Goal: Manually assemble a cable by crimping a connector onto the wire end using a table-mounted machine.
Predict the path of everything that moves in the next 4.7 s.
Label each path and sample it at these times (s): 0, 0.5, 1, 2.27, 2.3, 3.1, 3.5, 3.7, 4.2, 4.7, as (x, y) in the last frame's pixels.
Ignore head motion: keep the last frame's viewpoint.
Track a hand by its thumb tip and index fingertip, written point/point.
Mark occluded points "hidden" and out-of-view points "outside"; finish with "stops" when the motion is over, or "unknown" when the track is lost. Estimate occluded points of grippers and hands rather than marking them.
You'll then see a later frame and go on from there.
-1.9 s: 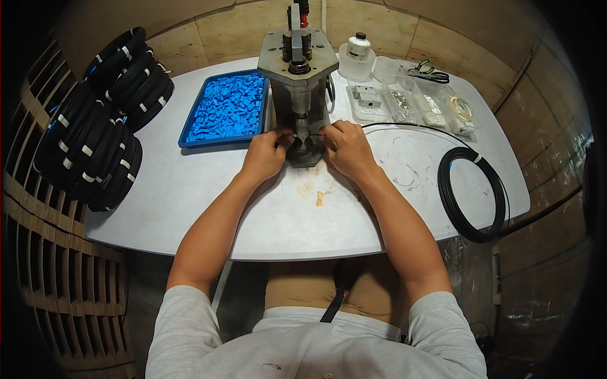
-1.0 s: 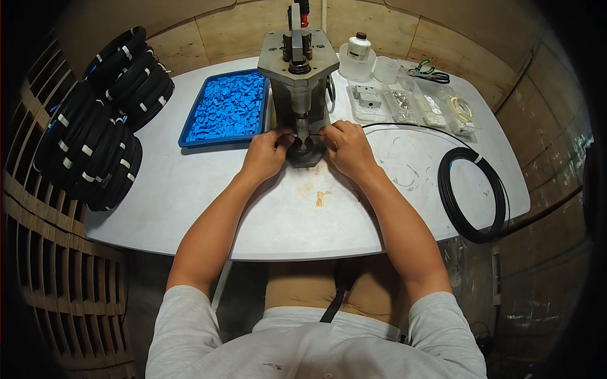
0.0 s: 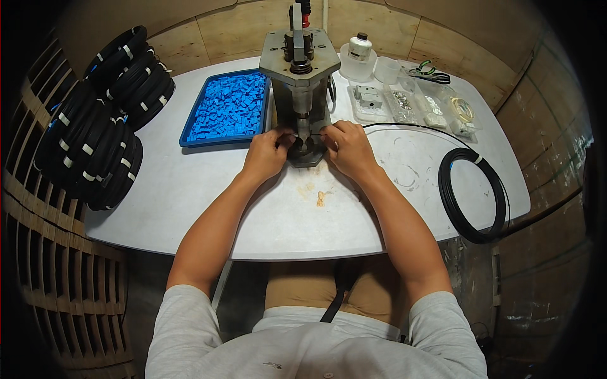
black cable with connector end: (316, 135) (316, 135) (316, 135) (311, 147) stops
left hand: (289, 138)/(290, 132) (288, 139)/(290, 132) (288, 138)/(290, 132) (290, 151)/(288, 145) (290, 152)/(287, 146) (292, 153)/(289, 146) (294, 156)/(289, 148) (294, 155)/(289, 148) (295, 149)/(290, 145) (296, 146)/(289, 145)
right hand: (326, 140)/(325, 136) (326, 140)/(325, 136) (326, 140)/(325, 136) (327, 150)/(326, 143) (327, 151)/(326, 144) (329, 152)/(324, 146) (330, 151)/(327, 145) (330, 150)/(328, 145) (330, 151)/(329, 145) (326, 149)/(327, 144)

